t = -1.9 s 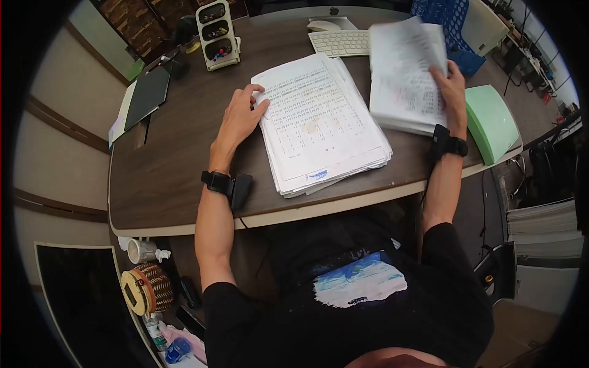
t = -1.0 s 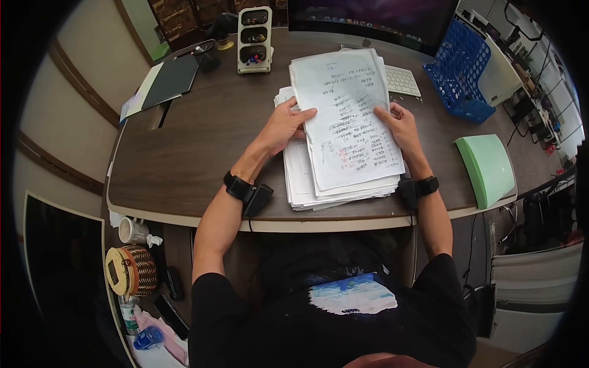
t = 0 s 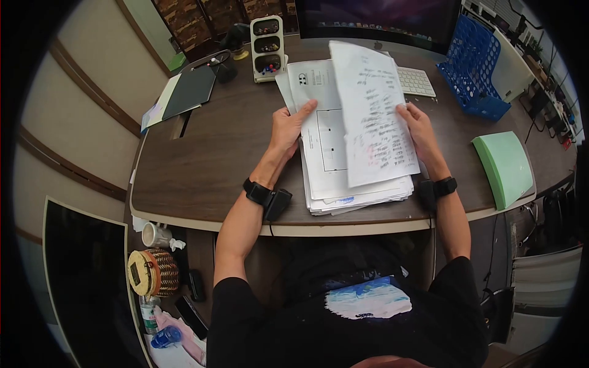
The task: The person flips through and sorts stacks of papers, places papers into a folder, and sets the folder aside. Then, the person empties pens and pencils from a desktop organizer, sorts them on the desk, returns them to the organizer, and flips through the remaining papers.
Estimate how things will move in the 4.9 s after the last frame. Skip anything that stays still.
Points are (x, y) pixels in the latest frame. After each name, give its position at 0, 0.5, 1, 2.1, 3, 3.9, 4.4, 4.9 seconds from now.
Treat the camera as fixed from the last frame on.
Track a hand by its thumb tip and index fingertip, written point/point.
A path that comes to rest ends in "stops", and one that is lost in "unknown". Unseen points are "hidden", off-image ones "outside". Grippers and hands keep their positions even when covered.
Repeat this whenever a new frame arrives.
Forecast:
bundle of papers with handwritten top page: (357, 118) (365, 115) (362, 123) (425, 120) (432, 137) hidden hidden hidden
printed worksheet with dense text: (348, 148) (348, 148) (348, 148) (348, 148) (336, 138) (417, 116) (422, 131) (429, 135)
white sheet with blue scribble at the bottom: hidden hidden hidden hidden hidden (345, 148) (345, 148) (334, 143)
left hand: (313, 101)/(315, 104) (307, 98)/(314, 102) (326, 104)/(326, 103) (297, 110)/(285, 100) (299, 113)/(289, 101) (314, 126)/(295, 112) (306, 127)/(289, 113) (296, 117)/(286, 109)
right hand: (399, 106)/(392, 107) (405, 105)/(401, 101) (394, 113)/(390, 105) (448, 122)/(448, 107) (414, 110)/(414, 104) (447, 117)/(445, 105) (449, 111)/(456, 98) (393, 123)/(392, 116)

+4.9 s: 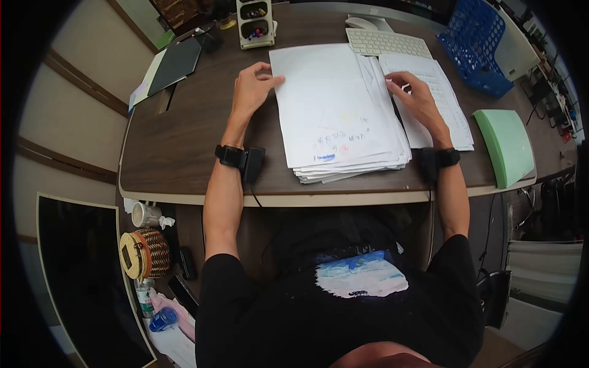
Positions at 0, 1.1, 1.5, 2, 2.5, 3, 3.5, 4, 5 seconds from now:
white sheet with blue scribble at the bottom: (325, 106) (421, 79) (432, 92) (424, 101) hidden hidden hidden hidden hidden
printed sheet with red notes in the middle: hidden (328, 105) (315, 99) (329, 87) (419, 87) (432, 96) (424, 98) (424, 98) hidden
sheet with sparse black, blue and red handwriting: hidden hidden hidden hidden (333, 105) (324, 96) (328, 81) (358, 79) (429, 93)
nearly blank sheet with corner notes: hidden hidden hidden hidden hidden hidden hidden (341, 150) (324, 104)
left hand: (283, 80)/(274, 72) (293, 88)/(275, 74) (282, 80)/(275, 76) (287, 58)/(288, 54) (300, 90)/(277, 75) (283, 75)/(275, 71) (278, 63)/(276, 61) (288, 67)/(289, 65) (279, 79)/(273, 73)
right hand: (389, 86)/(388, 80) (458, 81)/(457, 76) (465, 90)/(468, 83) (406, 67)/(396, 59) (448, 78)/(446, 73) (458, 89)/(458, 86) (428, 67)/(431, 56) (394, 74)/(391, 78) (464, 88)/(473, 82)

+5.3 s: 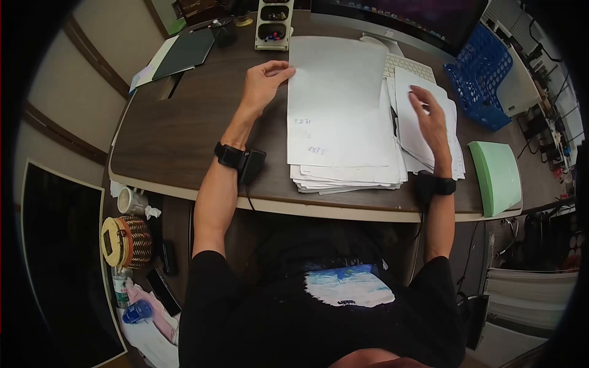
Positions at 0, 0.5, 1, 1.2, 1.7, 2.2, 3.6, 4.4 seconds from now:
nearly blank sheet with corner notes: (337, 103) (406, 102) (425, 122) (422, 122) (422, 122) hidden hidden hidden
sheet with hand-drawn line diagram: hidden (338, 126) (336, 117) (329, 107) (370, 104) (427, 113) hidden hidden
printed article with two line graphs: hidden hidden hidden hidden (308, 133) (308, 133) (402, 105) (431, 117)
left hand: (294, 70)/(291, 67) (317, 100)/(293, 83) (303, 103)/(289, 81) (298, 91)/(288, 78) (321, 84)/(313, 80) (307, 103)/(288, 87) (315, 96)/(294, 85) (295, 99)/(287, 84)
right hand: (411, 97)/(412, 88) (436, 105)/(433, 101) (449, 118)/(457, 108) (432, 102)/(435, 92) (407, 99)/(402, 94) (456, 114)/(456, 109) (435, 102)/(432, 99) (456, 123)/(452, 115)

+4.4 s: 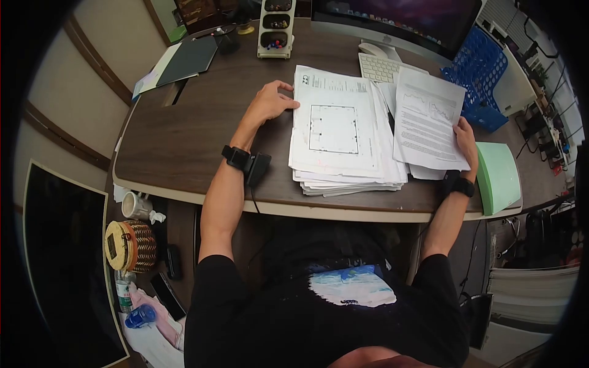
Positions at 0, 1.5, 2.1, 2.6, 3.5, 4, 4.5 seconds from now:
printed article with two line graphs: (429, 120) (432, 135) (432, 135) (432, 135) hidden hidden hidden
sheet with rectangular floor plan: (333, 124) (340, 114) (349, 121) (395, 98) (427, 128) (421, 133) (421, 133)
creased sheet with a few text lines: hidden hidden hidden (328, 56) (324, 92) (343, 100) (366, 107)
left hand: (297, 105)/(289, 91) (304, 87)/(304, 80) (320, 94)/(317, 89) (311, 84)/(311, 85) (277, 66)/(285, 58) (296, 70)/(300, 58) (313, 77)/(313, 77)
right hand: (454, 125)/(450, 117) (391, 110)/(390, 107) (386, 113)/(392, 99) (430, 100)/(426, 97) (457, 117)/(456, 112) (413, 101)/(409, 90) (400, 103)/(394, 103)

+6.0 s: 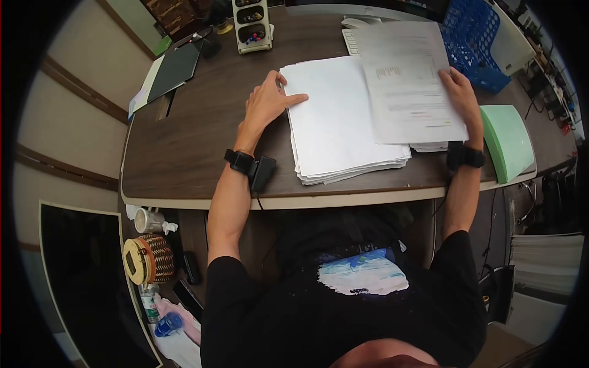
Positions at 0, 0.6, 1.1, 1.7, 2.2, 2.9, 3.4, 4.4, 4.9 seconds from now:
printed sheet with small bar chart: (410, 83) (425, 98) (433, 99) (433, 99) hidden hidden hidden hidden hidden
blank white sheet: (336, 118) (336, 118) (330, 101) (329, 79) (371, 68) (409, 92) (431, 94) hidden hidden
sheet covered in red and blue scribbles: hidden hidden hidden hidden (321, 118) (325, 103) (340, 90) (415, 84) (425, 94)
left hand: (306, 99)/(281, 86) (299, 99)/(278, 85) (288, 79)/(273, 68) (283, 64)/(286, 63) (295, 78)/(278, 77) (288, 85)/(276, 76) (297, 76)/(296, 71) (295, 79)/(293, 80) (294, 77)/(291, 79)
right hand: (440, 73)/(436, 71) (442, 76)/(445, 68) (373, 83)/(378, 79) (378, 68)/(372, 76) (414, 65)/(411, 62) (429, 74)/(436, 60) (372, 82)/(376, 78) (443, 77)/(444, 69) (414, 65)/(418, 53)

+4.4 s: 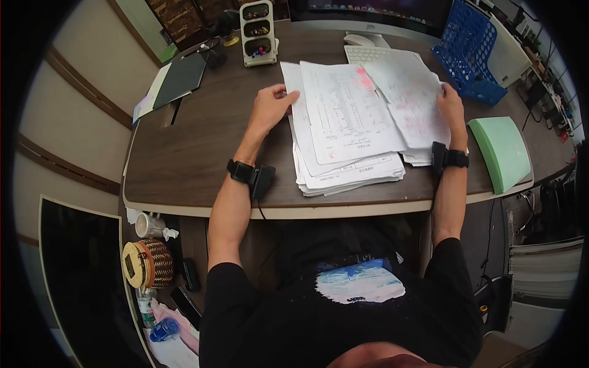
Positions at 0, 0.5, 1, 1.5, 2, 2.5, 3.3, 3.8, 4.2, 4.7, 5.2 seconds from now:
sheet covered in red and blue scribbles: (412, 99) (420, 110) (420, 110) hidden hidden hidden hidden hidden hidden hidden hidden
printed table sheet with pink stain: (348, 110) (349, 103) (351, 102) (368, 96) (412, 108) (429, 111) hidden hidden hidden hidden hidden
title page with pink stain: (296, 106) (296, 98) (296, 72) (314, 105) (319, 96) (342, 93) (412, 105) (412, 110) (423, 109) stops
printed form with table grid: (361, 171) (361, 171) (361, 171) (361, 171) (361, 171) (361, 171) (361, 171) (361, 171) (339, 121) (340, 112) (344, 112)
left hand: (298, 94)/(296, 95) (297, 92)/(295, 94) (298, 82)/(299, 82) (297, 87)/(298, 88) (287, 77)/(287, 73) (295, 78)/(298, 76) (303, 111)/(281, 93) (295, 107)/(281, 93) (292, 87)/(288, 83) (292, 79)/(292, 76) (296, 83)/(297, 81)
right hand: (440, 92)/(441, 84) (412, 81)/(416, 69) (380, 94)/(381, 82) (399, 84)/(400, 73) (434, 88)/(436, 79) (377, 91)/(374, 90) (439, 96)/(440, 90) (436, 99)/(440, 89) (400, 88)/(401, 81) (374, 99)/(373, 92) (380, 94)/(377, 95)

